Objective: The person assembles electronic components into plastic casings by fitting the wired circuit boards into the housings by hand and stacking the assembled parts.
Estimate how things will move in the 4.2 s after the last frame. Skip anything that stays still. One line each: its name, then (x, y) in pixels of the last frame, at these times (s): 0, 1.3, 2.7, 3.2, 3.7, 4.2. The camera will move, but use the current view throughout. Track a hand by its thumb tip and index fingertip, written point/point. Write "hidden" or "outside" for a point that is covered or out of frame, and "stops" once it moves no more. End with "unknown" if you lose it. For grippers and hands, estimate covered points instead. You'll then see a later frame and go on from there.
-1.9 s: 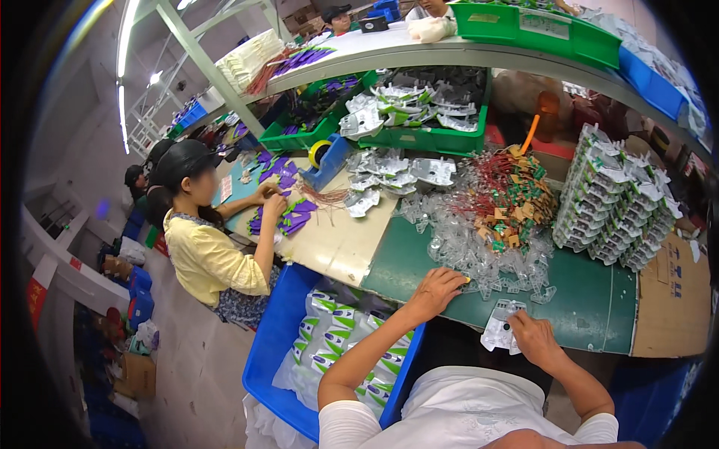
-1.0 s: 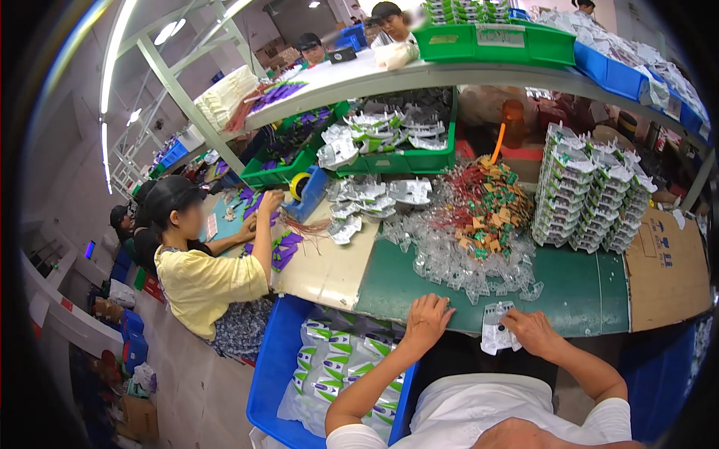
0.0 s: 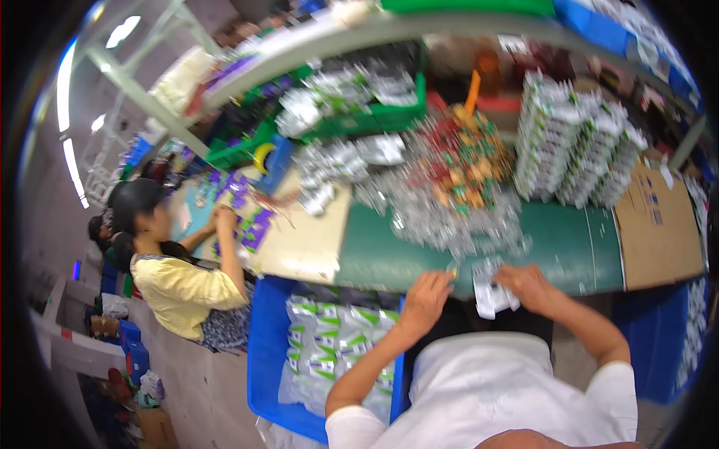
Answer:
white plastic casing: (493, 290) (498, 288) (492, 282) (501, 290) (500, 284) (516, 279)
clear plastic insert: (453, 269) (489, 264) (491, 263) (501, 271) (497, 275) (493, 263)
left hand: (449, 290)/(449, 276) (490, 281)/(491, 272) (485, 275)/(491, 254) (484, 283)/(498, 263) (481, 277)/(498, 256) (469, 270)/(479, 263)
right hand: (511, 286)/(497, 283) (500, 274)/(500, 268) (505, 284)/(509, 276) (509, 284)/(507, 275) (505, 304)/(499, 298) (525, 282)/(526, 275)

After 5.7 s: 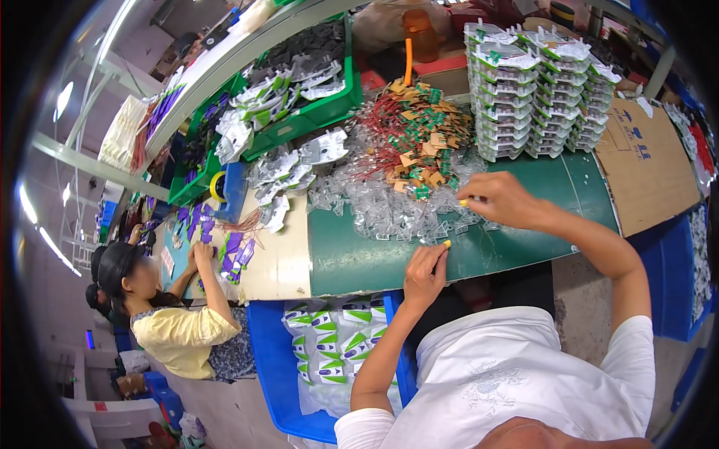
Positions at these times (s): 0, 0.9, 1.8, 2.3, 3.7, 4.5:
white plastic casing: (274, 212) (274, 212) (274, 212) (274, 212) (317, 250) (407, 270)
small wired circuit board: (464, 195) (440, 138) (449, 204) (457, 196) (468, 216) (429, 272)
left hand: (444, 253)/(445, 247) (454, 252)/(448, 224) (436, 212)/(433, 202) (455, 207)/(447, 196) (351, 267)/(341, 256) (436, 299)/(427, 283)
right hand: (469, 203)/(460, 196) (448, 125)/(442, 136) (466, 209)/(462, 201) (465, 203)/(463, 197) (471, 224)/(473, 223) (442, 279)/(438, 272)

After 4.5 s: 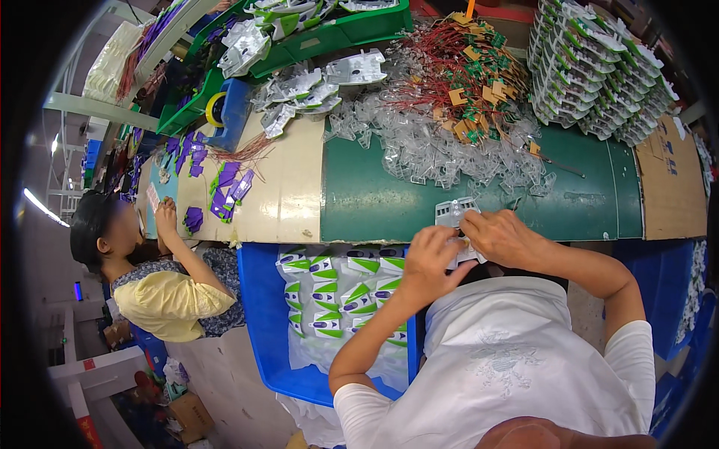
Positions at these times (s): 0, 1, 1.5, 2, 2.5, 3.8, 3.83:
white plastic casing: (461, 228) (483, 245) (485, 246) (489, 246) (496, 237) (523, 240) (527, 240)
small wired circuit board: (463, 230) hidden hidden hidden hidden (511, 249) (515, 247)
clear plastic insert: hidden (426, 220) (461, 226) (468, 220) (474, 217) (487, 220) (484, 221)
left hand: (466, 261)/(461, 243) (431, 227)/(421, 211) (443, 248)/(448, 233) (464, 245)/(468, 229) (467, 239)/(466, 207) (463, 230)/(476, 203) (460, 230)/(472, 204)
right hand: (475, 240)/(473, 231) (493, 236)/(484, 230) (492, 237)/(485, 230) (487, 233)/(483, 225) (499, 242)/(493, 226) (514, 243)/(515, 231) (512, 243)/(513, 232)

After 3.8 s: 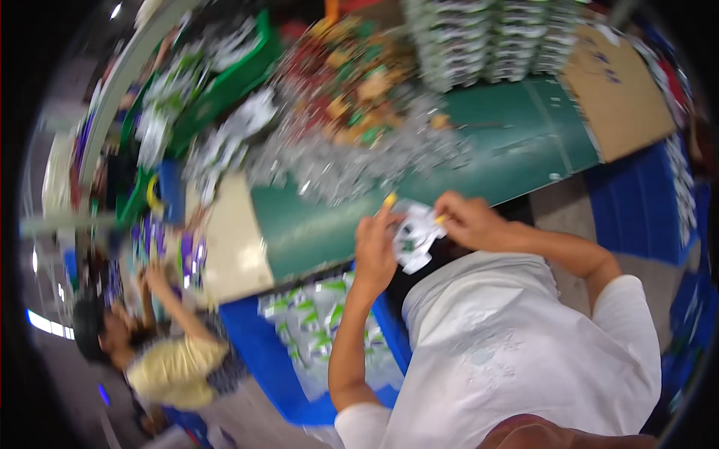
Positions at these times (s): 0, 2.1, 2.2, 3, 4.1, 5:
white plastic casing: (415, 233) (558, 97) stops
small wired circuit board: (408, 244) (559, 97) (559, 97) hidden hidden hidden
small wired circuit board: hidden (457, 97) (451, 101) (427, 112) (405, 57) (404, 76)
left hand: (390, 229)/(390, 202) (395, 211)/(395, 205) (393, 212)/(394, 205) (389, 189)/(383, 170) (402, 69)/(385, 52) (223, 154)/(211, 145)
right hand: (447, 222)/(444, 212) (432, 97)/(422, 86) (424, 100)/(412, 90) (426, 122)/(415, 112) (422, 64)/(419, 61) (413, 84)/(411, 85)

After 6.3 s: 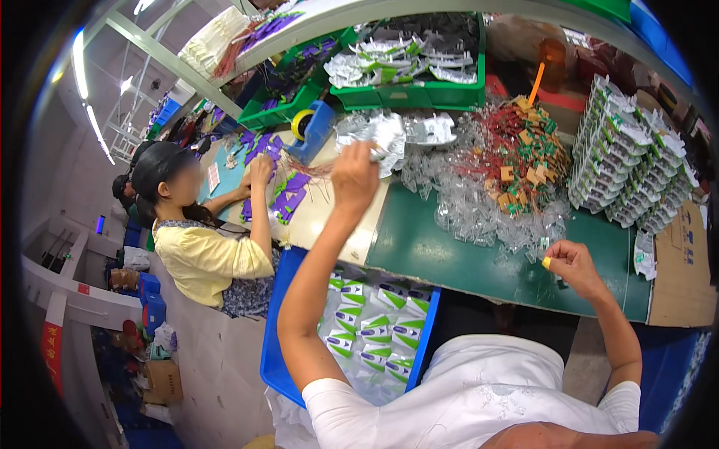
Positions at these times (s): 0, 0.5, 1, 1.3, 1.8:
white plastic casing: (380, 140) (499, 286) (495, 287) (511, 301) (516, 301)
small wired circuit board: (544, 244) (529, 286) hidden hidden hidden
left hand: (370, 163)/(374, 148) (477, 312)/(484, 303) (482, 254)/(481, 248) (499, 262)/(497, 250) (484, 278)/(488, 265)
right hand: (546, 264)/(547, 263) (521, 289)/(521, 281) (511, 298)/(508, 289) (528, 303)/(519, 297) (532, 302)/(523, 296)

